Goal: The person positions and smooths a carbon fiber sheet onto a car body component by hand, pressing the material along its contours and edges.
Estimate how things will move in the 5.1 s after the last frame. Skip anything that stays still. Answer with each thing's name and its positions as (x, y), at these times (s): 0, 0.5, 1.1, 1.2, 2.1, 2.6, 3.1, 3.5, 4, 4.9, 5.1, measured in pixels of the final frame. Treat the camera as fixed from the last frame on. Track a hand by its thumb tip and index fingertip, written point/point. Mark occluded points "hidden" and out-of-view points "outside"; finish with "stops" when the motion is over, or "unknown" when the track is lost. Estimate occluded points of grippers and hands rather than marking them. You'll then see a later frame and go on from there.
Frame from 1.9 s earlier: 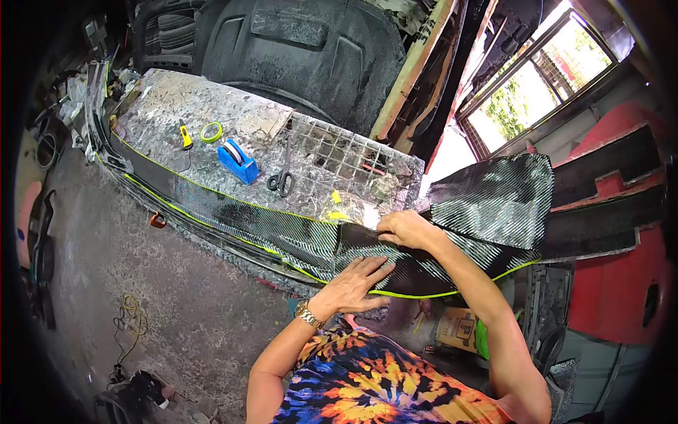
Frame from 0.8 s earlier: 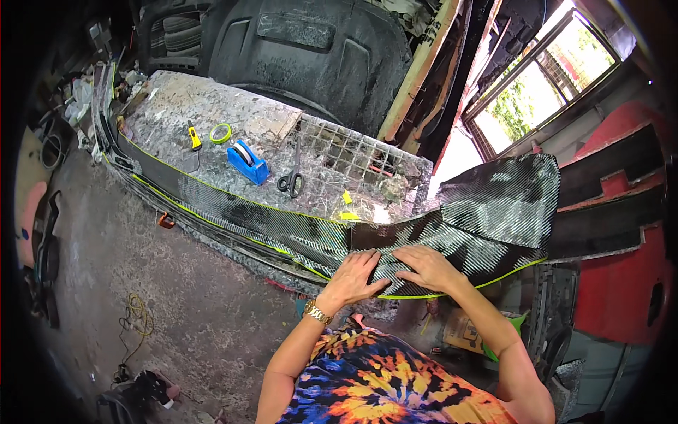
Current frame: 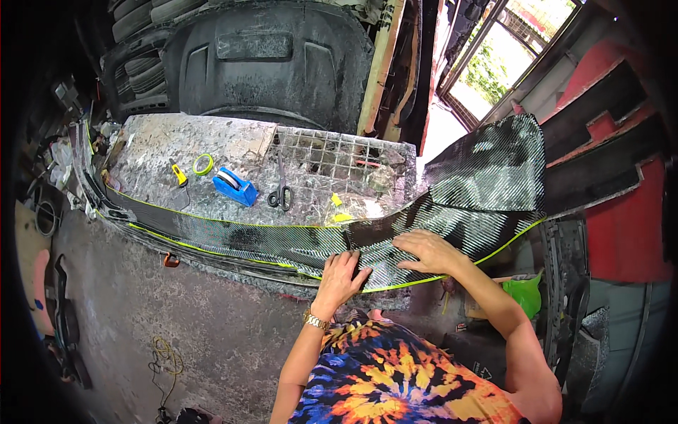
carbon fiber sheet: (453, 219) (456, 216) (467, 212) (468, 211) (465, 215) (468, 215) (461, 217) (456, 219) (457, 215) stops
left hand: (370, 270)/(357, 251) (371, 265)/(363, 247) (385, 263)/(378, 248) (386, 263)/(378, 246) (393, 264)/(382, 244) (393, 264)/(383, 244) (401, 260)/(394, 240) (394, 257)/(392, 240) (390, 258)/(391, 240) (420, 251)/(422, 228) (421, 252)/(419, 226)
right hand: (400, 267)/(397, 244) (392, 269)/(389, 246) (412, 217)/(415, 204) (418, 225)/(421, 213) (425, 217)/(429, 208) (427, 217)/(432, 207) (417, 220)/(420, 210) (400, 257)/(401, 240) (430, 248)/(430, 227) (427, 244)/(429, 230) (456, 218)/(461, 201)

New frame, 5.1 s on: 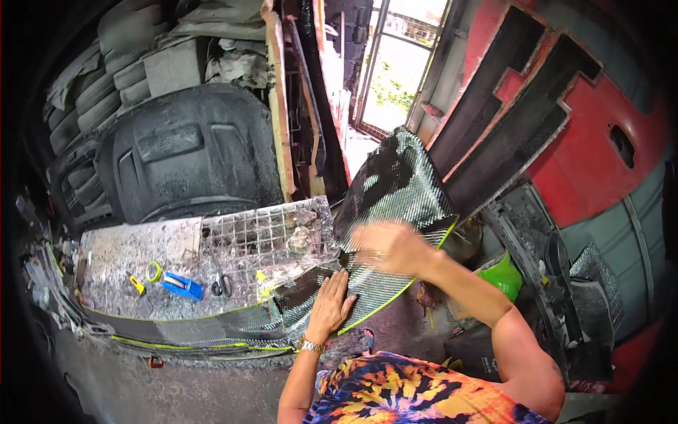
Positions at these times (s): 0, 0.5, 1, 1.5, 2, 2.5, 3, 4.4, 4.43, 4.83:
left hand: (355, 295)/(345, 271) (364, 295)/(350, 270) (370, 294)/(355, 266) (370, 295)/(354, 267) (370, 297)/(354, 268) (371, 295)/(354, 265) (367, 290)/(348, 266) (342, 298)/(328, 273) (345, 301)/(331, 276) (357, 305)/(342, 283)
right hand: (359, 259)/(359, 241) (408, 145)/(419, 137) (433, 140)/(433, 134) (413, 135)/(418, 133) (413, 129)/(416, 130) (366, 294)/(356, 266) (370, 283)/(360, 261) (372, 279)/(364, 261) (372, 279)/(364, 261) (361, 297)/(351, 278)

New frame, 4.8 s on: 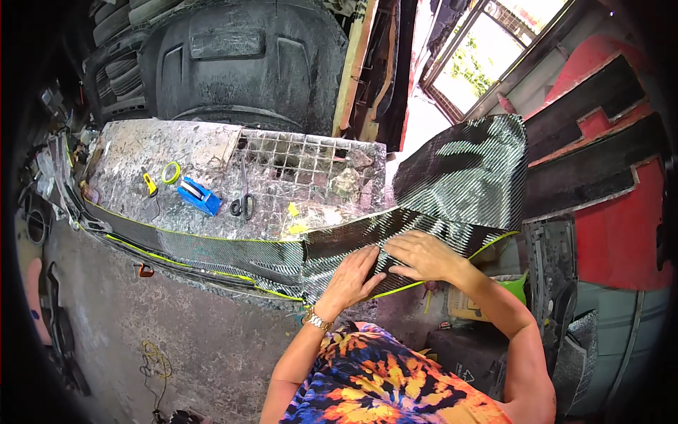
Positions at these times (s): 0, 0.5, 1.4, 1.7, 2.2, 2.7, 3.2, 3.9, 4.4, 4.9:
left hand: (384, 276)/(376, 247) (368, 280)/(359, 254) (261, 351)/(261, 353) (296, 364)/(300, 364) (318, 374)/(323, 373) (332, 377)/(336, 376) (333, 377)/(336, 375) (327, 368)/(330, 374) (338, 387)/(337, 385) (326, 390)/(323, 393)
right hand: (393, 269)/(388, 245) (393, 266)/(391, 245) (394, 247)/(381, 230) (393, 271)/(379, 259) (383, 302)/(367, 293) (371, 324)/(354, 316) (374, 327)/(357, 319) (404, 337)/(397, 332) (429, 347)/(430, 344) (414, 354)/(415, 359)

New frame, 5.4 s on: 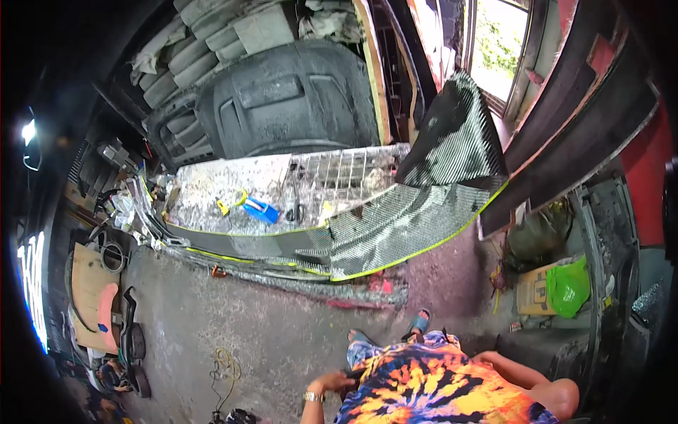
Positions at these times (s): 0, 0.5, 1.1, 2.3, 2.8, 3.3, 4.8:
carbon fiber sheet: (426, 193) (426, 193) (426, 193) (426, 193) (434, 195) (437, 193) (442, 187)
left hand: (355, 384)/(343, 390) (365, 359)/(367, 357) (350, 339)/(353, 334) (391, 273)/(390, 266) (393, 283)/(376, 253) (379, 261)/(364, 245) (384, 276)/(376, 246)
right hand: (464, 368)/(464, 371) (425, 355)/(430, 347) (413, 363)/(417, 357) (470, 155)/(460, 146) (372, 200)/(367, 186) (375, 229)/(375, 220) (391, 222)/(394, 210)

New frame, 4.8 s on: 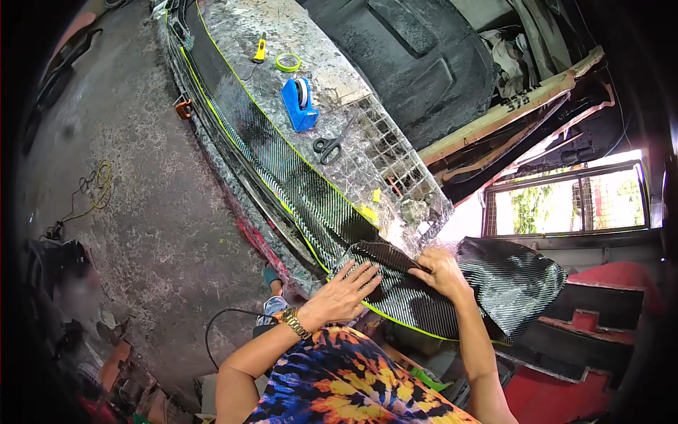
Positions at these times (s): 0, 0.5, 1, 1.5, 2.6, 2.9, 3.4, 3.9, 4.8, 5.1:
carbon fiber sheet: (464, 290) (468, 288) (464, 288) (460, 290) (448, 284) (449, 286) (451, 287) (460, 288) stops
left hand: (359, 303)/(380, 275) (361, 296)/(379, 271) (356, 294)/(376, 268) (356, 301)/(373, 267) (365, 296)/(390, 263) (370, 287)/(399, 251) (375, 306)/(392, 274) (360, 291)/(371, 258) (387, 283)/(391, 273) (391, 283)/(388, 276)
right hand: (412, 272)/(424, 267) (413, 260)/(427, 256) (413, 261)/(423, 251) (378, 292)/(385, 268) (394, 298)/(401, 279) (393, 297)/(401, 283) (402, 304)/(407, 280) (410, 305)/(414, 282) (412, 300)/(414, 282) (408, 295)/(411, 280)

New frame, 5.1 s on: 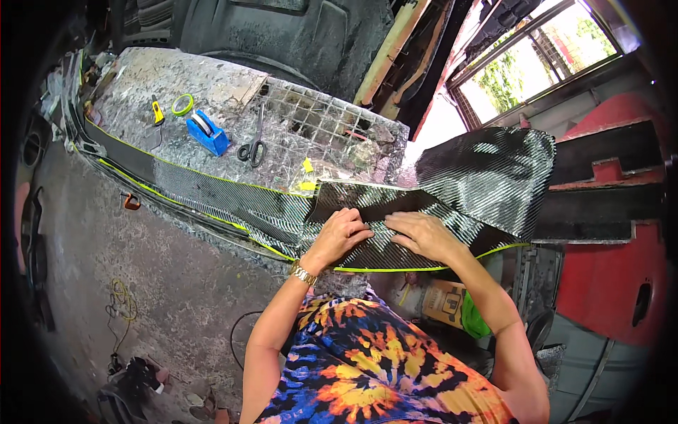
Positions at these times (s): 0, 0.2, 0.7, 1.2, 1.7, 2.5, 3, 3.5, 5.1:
carbon fiber sheet: (443, 208) (440, 207) (445, 206) (439, 205) (429, 200) (432, 205) (444, 209) (447, 201) (498, 205)
left hand: (370, 237)/(366, 231) (369, 236)/(363, 231) (340, 239)/(339, 227) (315, 239)/(314, 225) (310, 239)/(308, 226) (382, 244)/(384, 220) (428, 242)/(429, 213) (431, 237)/(432, 207) (528, 141)/(521, 146)
right hand: (392, 240)/(388, 224) (375, 236)/(376, 223) (380, 235)/(382, 225) (376, 236)/(380, 225) (372, 236)/(377, 225) (481, 222)/(489, 202) (540, 176)/(557, 160) (488, 212)/(488, 179) (570, 214)/(603, 183)

